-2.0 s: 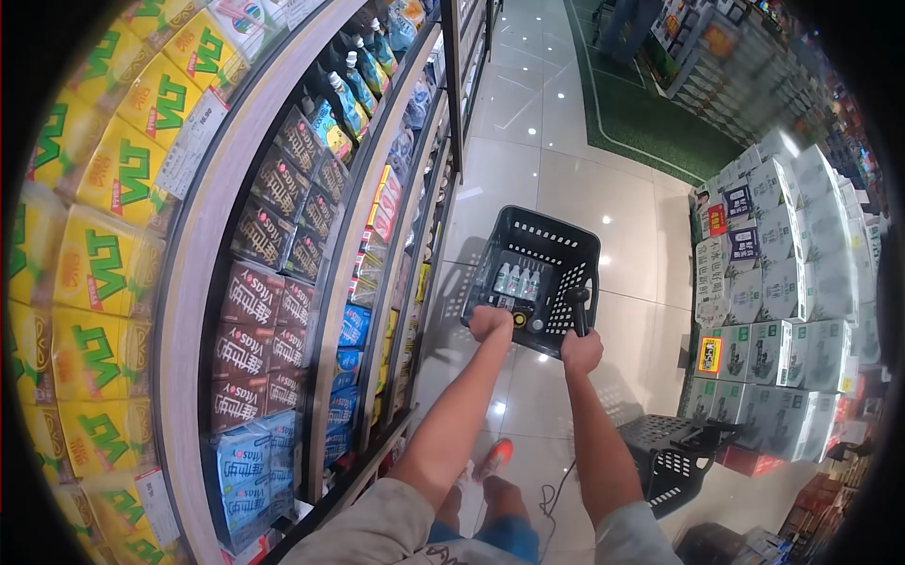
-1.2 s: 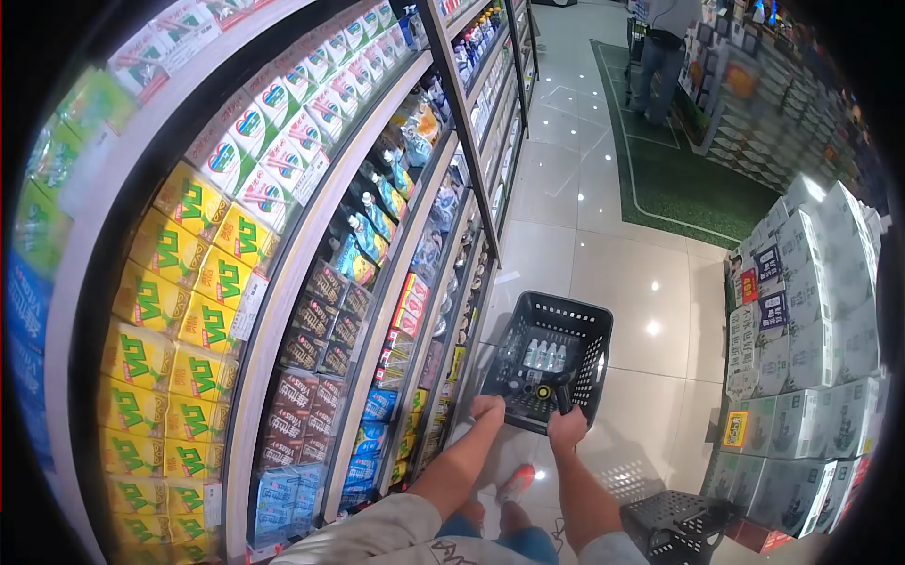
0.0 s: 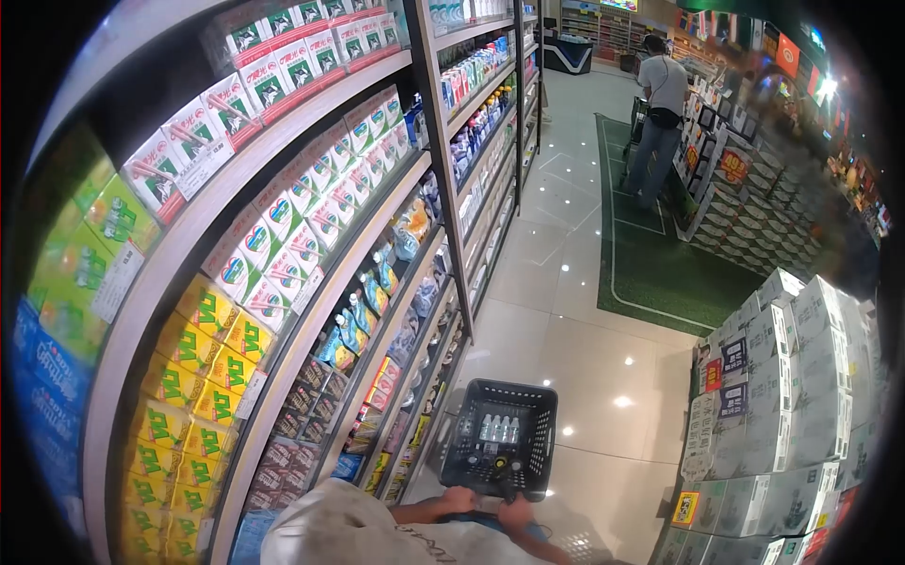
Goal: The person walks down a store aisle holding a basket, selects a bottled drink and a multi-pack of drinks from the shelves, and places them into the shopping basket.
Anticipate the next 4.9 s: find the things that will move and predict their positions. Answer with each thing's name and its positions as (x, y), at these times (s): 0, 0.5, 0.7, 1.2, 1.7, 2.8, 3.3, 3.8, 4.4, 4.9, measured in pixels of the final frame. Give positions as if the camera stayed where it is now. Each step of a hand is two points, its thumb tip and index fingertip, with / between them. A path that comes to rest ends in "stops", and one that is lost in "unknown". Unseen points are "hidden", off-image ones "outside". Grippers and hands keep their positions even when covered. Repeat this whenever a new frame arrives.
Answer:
black wheeled shopping basket: (501, 436) (515, 437) (517, 438) (517, 442) (504, 454) (480, 476) (475, 486) (469, 497) (460, 537) (450, 564)
black handheld barcode scanner: (506, 492) (511, 490) (506, 488) (493, 492) (492, 497) (469, 537) (465, 547) (459, 553) outside outside
left hand: (476, 502)/(469, 500) (508, 515)/(497, 511) (506, 520)/(493, 512) (488, 518)/(481, 506) (483, 523)/(476, 509) unknown
right hand: (507, 502)/(513, 500) (510, 496)/(515, 490) (504, 497)/(513, 494) (497, 504)/(500, 498) (491, 513)/(495, 503) (464, 554)/(473, 542) (460, 561)/(472, 555) outside/(466, 560) outside outside

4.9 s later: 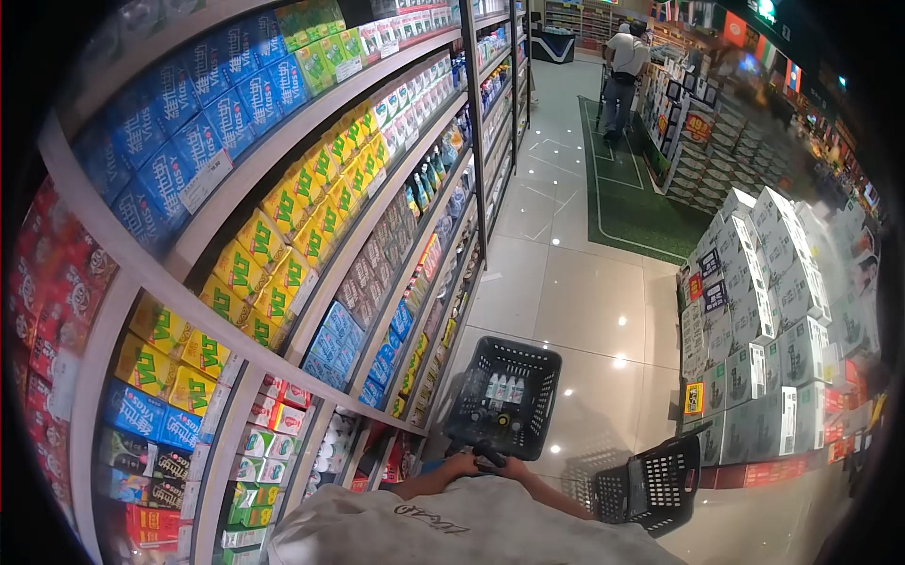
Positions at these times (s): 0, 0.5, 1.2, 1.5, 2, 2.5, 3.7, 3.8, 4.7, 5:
black wheeled shopping basket: (503, 397) (493, 410) (477, 441) (466, 454) (461, 481) (448, 517) (411, 556) (407, 559) outside outside
black handheld barcode scanner: (491, 456) (477, 470) (459, 505) (447, 514) (442, 535) (426, 561) outside outside outside outside
left hand: (479, 471)/(477, 463) (477, 479)/(482, 464) (445, 521)/(455, 509) (432, 533)/(439, 523) (426, 551)/(430, 541) outside/(412, 563) outside outside outside outside
right hand: (485, 468)/(494, 459) (472, 482)/(483, 472) (453, 519)/(468, 510) (435, 527)/(454, 521) (437, 552)/(448, 547) outside outside outside outside outside

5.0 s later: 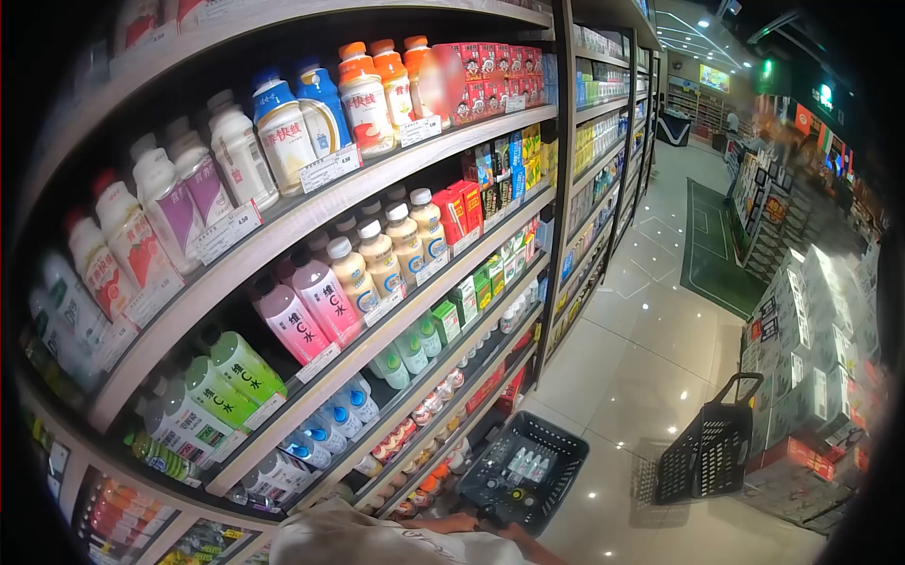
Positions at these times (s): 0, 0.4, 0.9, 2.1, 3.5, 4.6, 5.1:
black wheeled shopping basket: (525, 473) (511, 476) (487, 485) (472, 519) (416, 561) outside outside
black handheld barcode scanner: (493, 520) (485, 522) (461, 536) (450, 564) outside outside outside
left hand: (473, 528)/(475, 519) (461, 538)/(462, 527) (441, 548)/(444, 542) outside outside outside outside
right hand: (491, 532)/(501, 529) (479, 533)/(487, 528) (448, 541)/(465, 551) outside outside outside outside

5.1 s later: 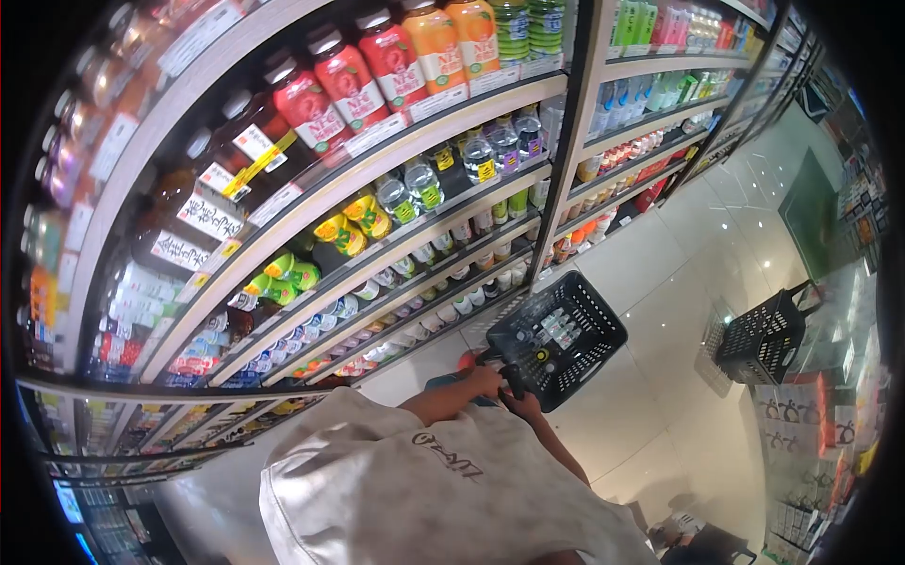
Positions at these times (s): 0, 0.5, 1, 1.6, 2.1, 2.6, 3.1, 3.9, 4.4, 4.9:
black wheeled shopping basket: (557, 339) (541, 349) (512, 367) (489, 388) (475, 402) (464, 404) (441, 413) (417, 431) (402, 439) (386, 445)
black handheld barcode scanner: (515, 383) (500, 394) (459, 417) (443, 440) (422, 446) (412, 439) (390, 453) (363, 469) (350, 473) (328, 478)
left hand: (495, 394)/(493, 384) (474, 403)/(479, 394) (441, 418)/(443, 412) (418, 447)/(422, 442) (404, 450)/(407, 443) (378, 450)/(384, 440) (353, 457)/(362, 451) (342, 471)/(348, 463) (324, 482)/(329, 472) (310, 477)/(318, 469)
right hand: (502, 392)/(512, 396) (485, 406)/(499, 408) (443, 439)/(455, 437) (433, 478)/(442, 474) (416, 479)/(425, 473) (400, 452)/(413, 448) (376, 464)/(391, 461) (349, 476)/(366, 479) (334, 478)/(352, 477) (314, 481)/(330, 477)

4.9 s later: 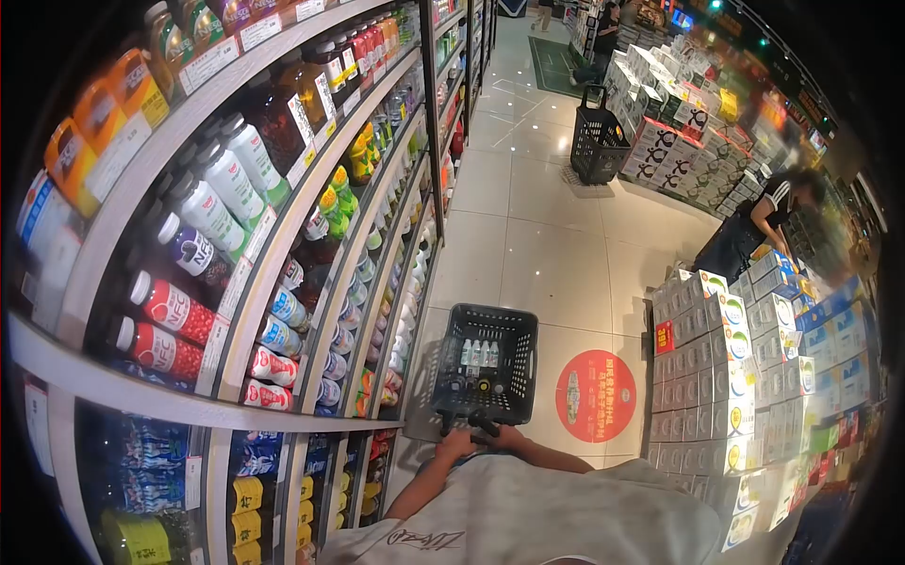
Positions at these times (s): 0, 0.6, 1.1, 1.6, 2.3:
black wheeled shopping basket: (485, 364) (481, 393) stops
black handheld barcode scanner: (485, 424) (478, 457) (474, 446) (471, 469) (414, 465)
left hand: (473, 445)/(469, 434) (462, 472)/(461, 463) (466, 457)/(460, 445) (484, 463)/(487, 461) (438, 473)/(436, 470)
right hand: (481, 440)/(484, 427) (475, 472)/(485, 463) (480, 457)/(487, 451) (518, 490)/(520, 476) (567, 518)/(564, 514)

